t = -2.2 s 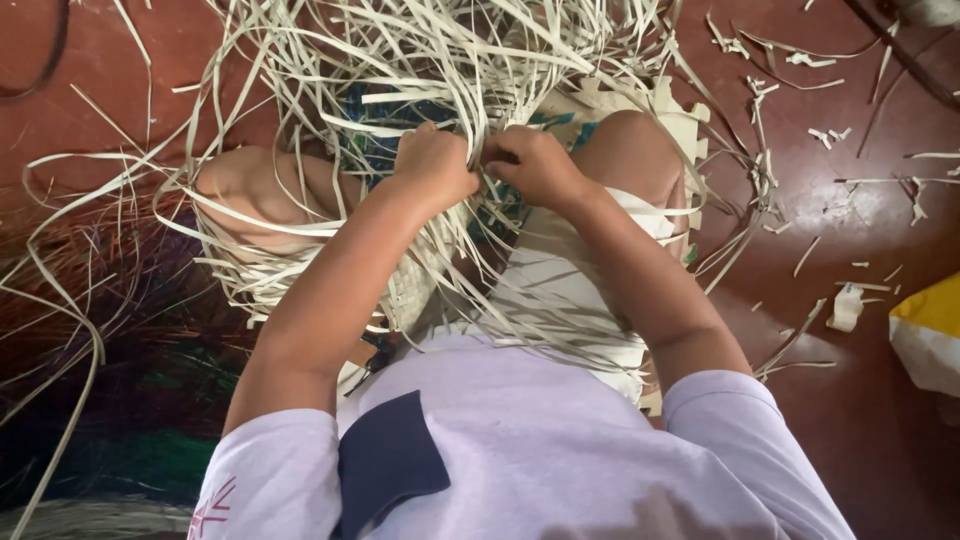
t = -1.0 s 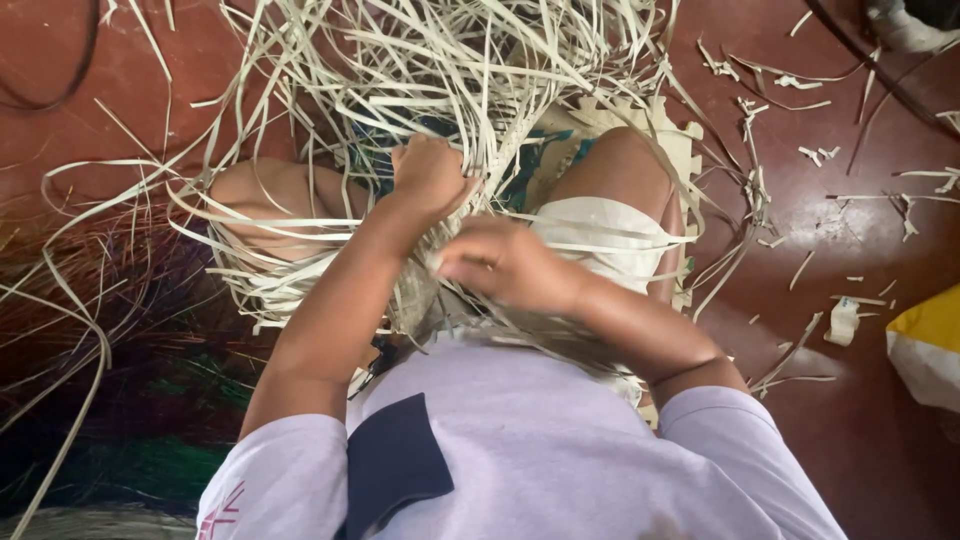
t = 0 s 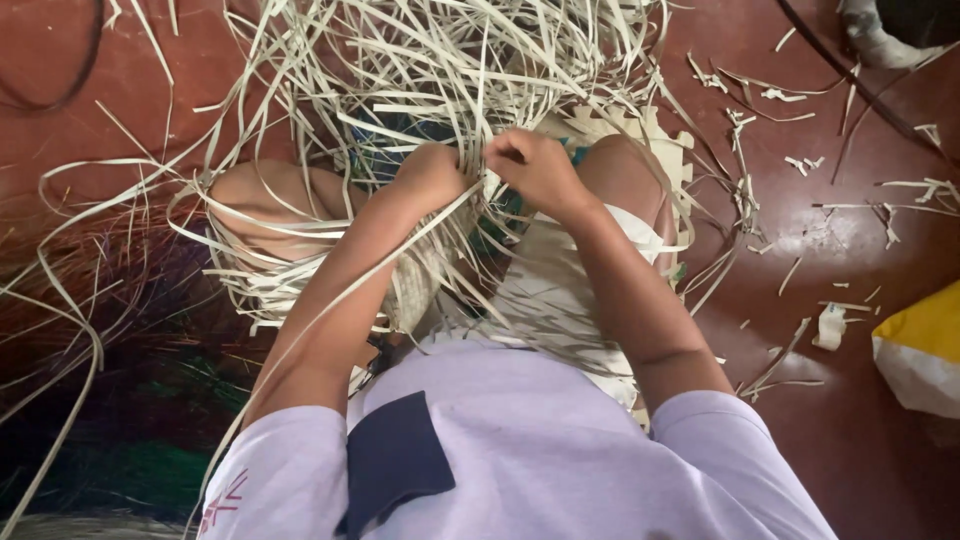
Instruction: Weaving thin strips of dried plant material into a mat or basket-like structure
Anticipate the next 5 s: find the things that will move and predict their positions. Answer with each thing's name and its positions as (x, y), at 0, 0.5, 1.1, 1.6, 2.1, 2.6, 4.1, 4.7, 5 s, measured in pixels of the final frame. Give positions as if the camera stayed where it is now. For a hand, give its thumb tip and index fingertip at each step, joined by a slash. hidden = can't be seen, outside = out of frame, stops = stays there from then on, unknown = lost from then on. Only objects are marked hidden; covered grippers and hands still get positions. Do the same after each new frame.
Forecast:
left hand: (471, 176)/(452, 183) (469, 181)/(445, 192) (477, 177)/(445, 195) (469, 178)/(444, 193) (470, 174)/(445, 191) (469, 171)/(448, 187) (474, 165)/(447, 185) (470, 177)/(440, 194) (446, 191)/(433, 186)
right hand: (484, 170)/(481, 161) (488, 199)/(487, 181) (491, 192)/(493, 180) (490, 202)/(492, 180) (489, 195)/(492, 190) (489, 193)/(491, 192) (493, 198)/(485, 177) (481, 187)/(473, 168) (477, 182)/(470, 171)

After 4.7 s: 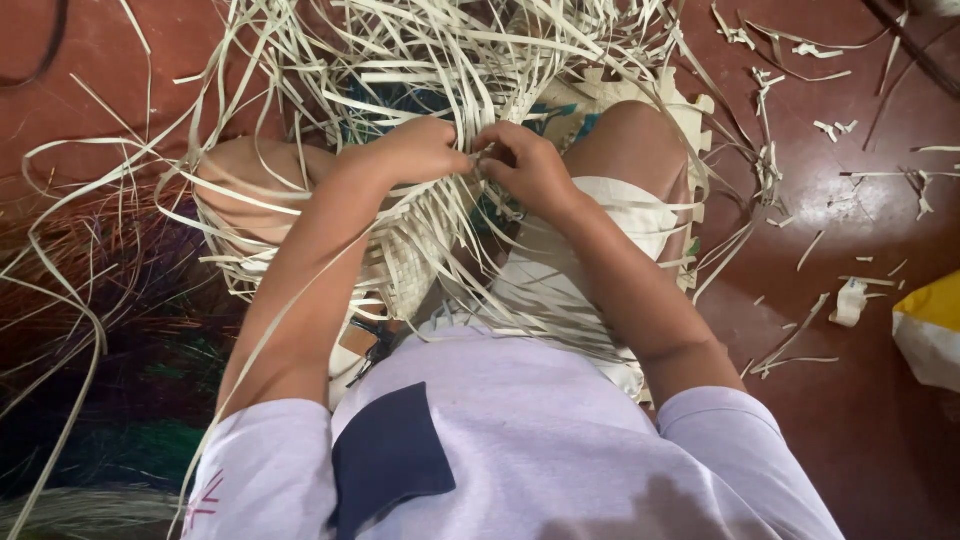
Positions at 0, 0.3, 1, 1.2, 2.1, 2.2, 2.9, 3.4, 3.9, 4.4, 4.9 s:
long pale dried leaf strip: (295, 297) (308, 308) (314, 321) (316, 326) (321, 325) (322, 324) (325, 328) (327, 327) (320, 318) (322, 315) (328, 323)
left hand: (474, 154)/(442, 171) (448, 168)/(435, 163) (431, 163)/(426, 158) (436, 164)/(429, 158) (445, 171)/(444, 173) (444, 166)/(446, 171) (447, 168)/(446, 167) (453, 168)/(445, 177) (452, 159)/(444, 172) (448, 156)/(444, 156) (454, 162)/(438, 174)
right hand: (486, 165)/(478, 145) (481, 159)/(474, 147) (459, 140)/(463, 134) (465, 183)/(468, 175) (507, 134)/(507, 130) (490, 153)/(492, 146) (471, 129)/(468, 145) (454, 147)/(461, 151) (468, 187)/(468, 179) (471, 188)/(479, 192) (472, 141)/(473, 155)

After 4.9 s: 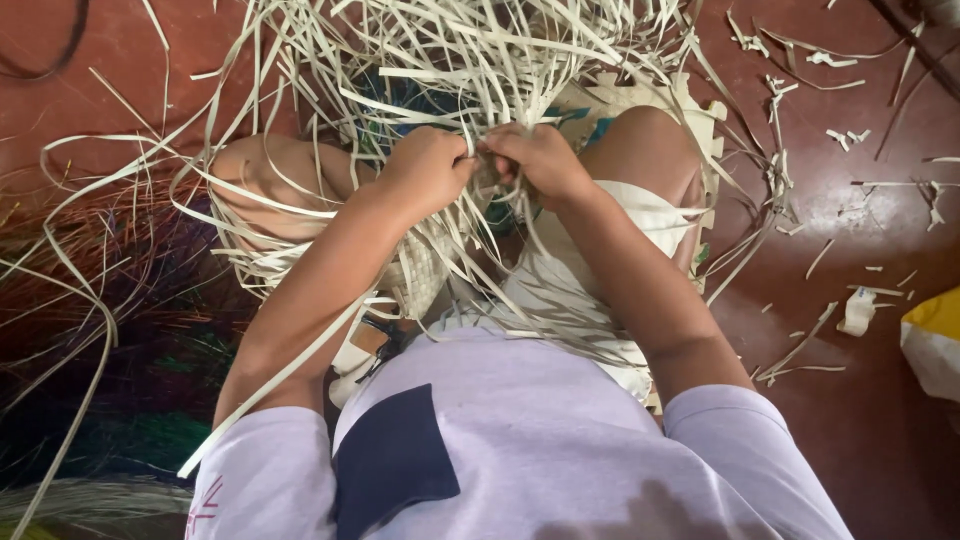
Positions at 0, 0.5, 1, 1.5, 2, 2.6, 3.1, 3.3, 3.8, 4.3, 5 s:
left hand: (468, 161)/(451, 173) (468, 161)/(453, 175) (476, 154)/(460, 174) (472, 149)/(467, 166) (479, 150)/(451, 171) (478, 149)/(461, 168) (485, 157)/(466, 169) (479, 154)/(461, 172) (473, 153)/(458, 169) (480, 150)/(463, 164) (487, 156)/(478, 148)
right hand: (487, 140)/(487, 154) (484, 139)/(487, 140) (486, 181)/(496, 176) (494, 204)/(501, 221) (495, 126)/(488, 132) (497, 137)/(509, 132) (520, 145)/(526, 146) (510, 171)/(516, 170) (505, 183)/(507, 170) (524, 169)/(514, 159) (530, 175)/(523, 167)

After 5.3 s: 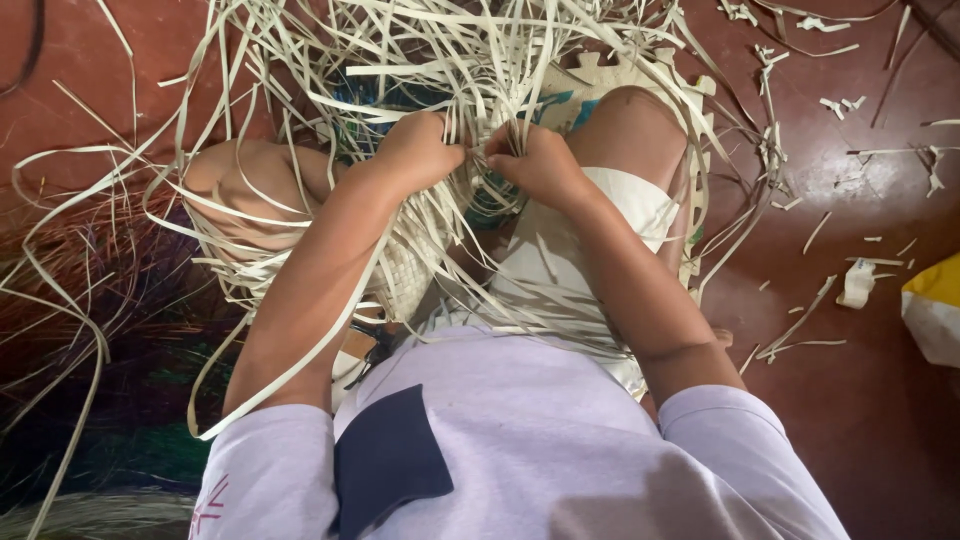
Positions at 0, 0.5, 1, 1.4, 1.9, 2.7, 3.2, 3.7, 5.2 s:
left hand: (454, 143)/(449, 151) (462, 146)/(456, 142) (455, 144)/(449, 146) (457, 139)/(448, 155) (460, 141)/(444, 152) (451, 150)/(455, 148) (455, 157)/(438, 141) (461, 155)/(459, 147) (486, 152)/(453, 163)
right hand: (494, 165)/(490, 155) (492, 165)/(482, 155) (496, 164)/(482, 152) (488, 178)/(492, 175) (480, 127)/(475, 134) (494, 170)/(485, 169) (489, 140)/(478, 135) (489, 127)/(479, 119) (478, 166)/(476, 159)

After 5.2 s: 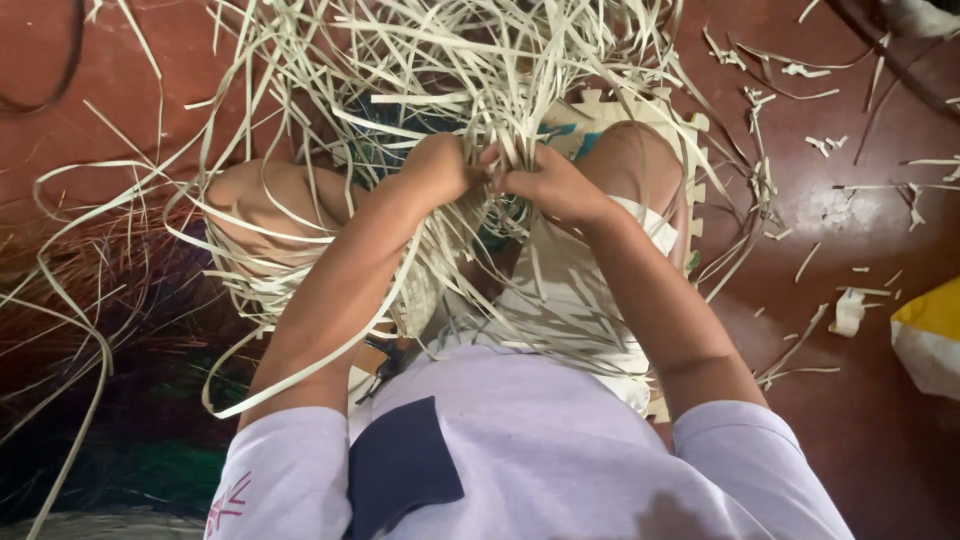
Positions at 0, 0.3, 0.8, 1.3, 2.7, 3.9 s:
long pale dried leaf strip: (370, 326) (377, 328) (386, 328) (273, 281) hidden hidden
left hand: (495, 169)/(462, 180) (489, 173)/(473, 183) (484, 186)/(465, 183) (383, 187)/(361, 183) (508, 229)/(506, 196) (519, 91)/(550, 18)
right hand: (488, 182)/(485, 176) (533, 171)/(525, 167) (647, 79)/outside (499, 186)/(513, 189) (540, 187)/(535, 165) (549, 214)/(547, 194)

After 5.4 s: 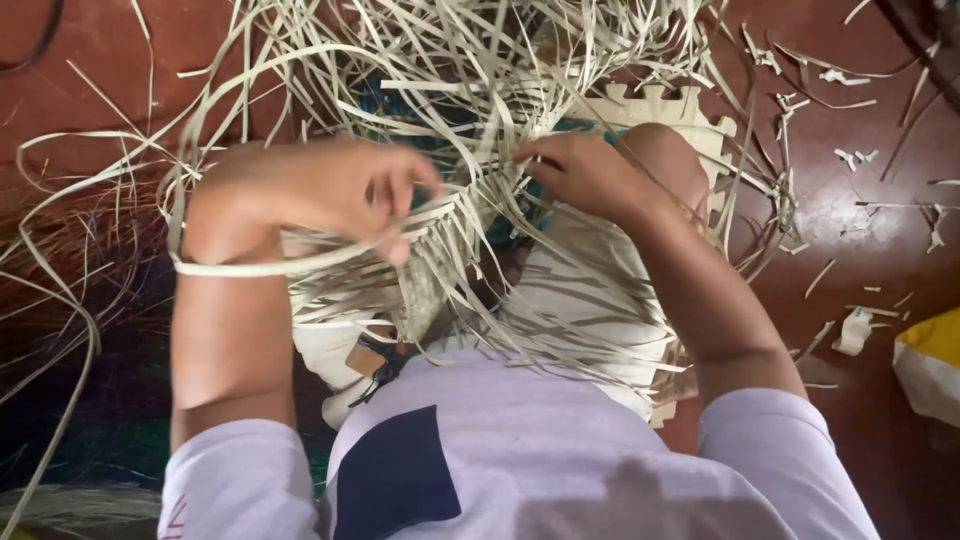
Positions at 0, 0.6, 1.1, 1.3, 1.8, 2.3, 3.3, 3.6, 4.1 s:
left hand: (393, 263)/(436, 199) (448, 116)/(454, 67) (456, 165)/(448, 166) (461, 160)/(452, 165) (459, 153)/(453, 157) (490, 173)/(490, 164) (513, 214)/(508, 181) (513, 194)/(505, 184) (456, 149)/(482, 106)
right hand: (533, 168)/(518, 161) (506, 156)/(501, 153) (522, 155)/(503, 159) (519, 155)/(496, 153) (511, 164)/(499, 159) (507, 155)/(513, 156) (500, 152)/(495, 155) (535, 133)/(529, 139) (503, 215)/(492, 208)

